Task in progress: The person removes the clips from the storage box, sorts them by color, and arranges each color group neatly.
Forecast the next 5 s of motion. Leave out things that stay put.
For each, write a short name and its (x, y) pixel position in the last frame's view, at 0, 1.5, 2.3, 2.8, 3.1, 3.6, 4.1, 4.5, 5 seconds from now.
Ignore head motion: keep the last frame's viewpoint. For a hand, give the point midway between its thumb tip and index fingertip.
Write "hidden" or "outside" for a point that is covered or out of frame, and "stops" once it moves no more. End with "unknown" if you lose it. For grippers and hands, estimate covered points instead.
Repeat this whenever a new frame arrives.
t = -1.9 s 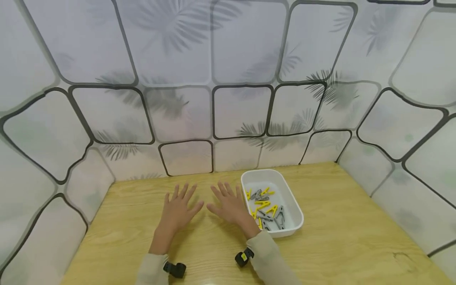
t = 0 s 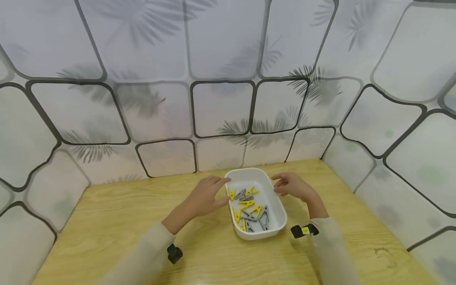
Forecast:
yellow clothes clip: (256, 210) (256, 210) (259, 208) (261, 211) (262, 211) (259, 196) (214, 174) (171, 175) (144, 183)
left hand: (230, 188) (257, 211) (253, 212) (254, 213) (254, 212) (253, 197) (212, 180) (171, 181) (145, 189)

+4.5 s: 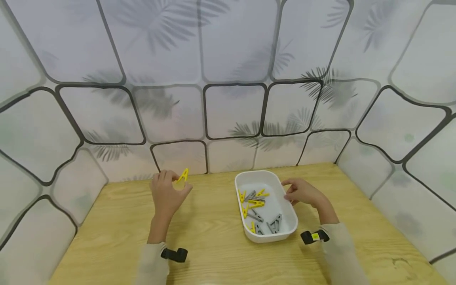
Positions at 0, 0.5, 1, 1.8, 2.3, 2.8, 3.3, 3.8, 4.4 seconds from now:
yellow clothes clip: (183, 175) (158, 182) (150, 188) (149, 194) (148, 197) (148, 196) hidden hidden (150, 198)
left hand: (183, 181) (158, 188) (152, 193) (148, 199) (148, 198) (149, 195) (149, 189) (167, 176) (238, 181)

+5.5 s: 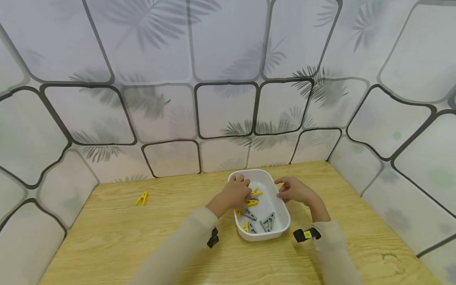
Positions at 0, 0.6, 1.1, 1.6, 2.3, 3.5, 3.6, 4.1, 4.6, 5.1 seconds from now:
yellow clothes clip: (252, 203) (252, 202) (252, 201) (253, 195) (217, 177) (151, 192) (151, 193) (152, 196) stops
left hand: (245, 203) (246, 203) (247, 201) (247, 197) (214, 183) (153, 196) (152, 197) (151, 201) (151, 202) (151, 197)

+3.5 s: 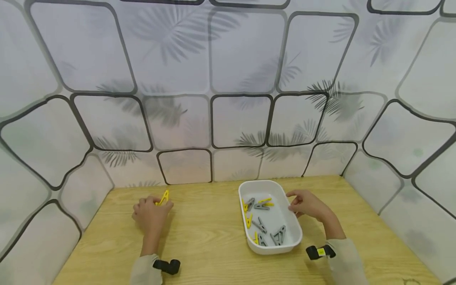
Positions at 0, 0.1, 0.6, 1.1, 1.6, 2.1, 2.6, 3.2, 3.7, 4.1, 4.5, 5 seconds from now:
left hand: (165, 202) (164, 203) (163, 208) (163, 208) (163, 203) (167, 193) (210, 185) (252, 194) (260, 224) (257, 232) stops

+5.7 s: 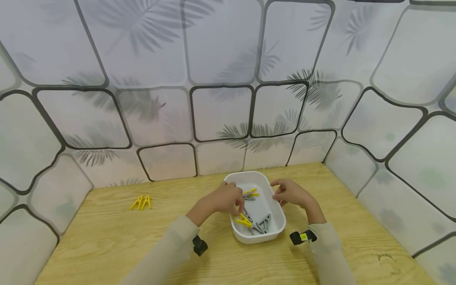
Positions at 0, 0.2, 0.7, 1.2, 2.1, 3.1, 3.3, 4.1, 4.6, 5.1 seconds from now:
yellow clothes clip: (244, 222) (243, 212) (232, 185) (200, 175) (152, 188) (157, 199) stops
left hand: (239, 214) (236, 206) (222, 184) (193, 178) (149, 191) (153, 202) (153, 202) (154, 204) (155, 200) (173, 189)

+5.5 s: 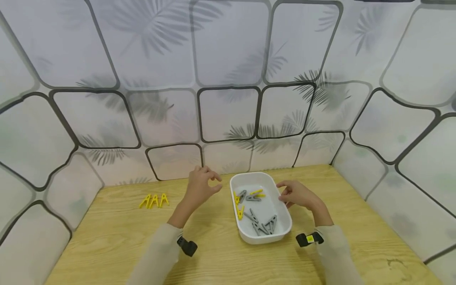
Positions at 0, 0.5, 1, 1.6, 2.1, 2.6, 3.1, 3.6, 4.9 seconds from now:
yellow clothes clip: (240, 213) (240, 213) (240, 213) (241, 213) (245, 214) (250, 211) (253, 205) (250, 192) (179, 187)
left hand: (221, 184) (243, 198) (244, 205) (244, 206) (245, 209) (247, 205) (247, 201) (242, 189) (175, 193)

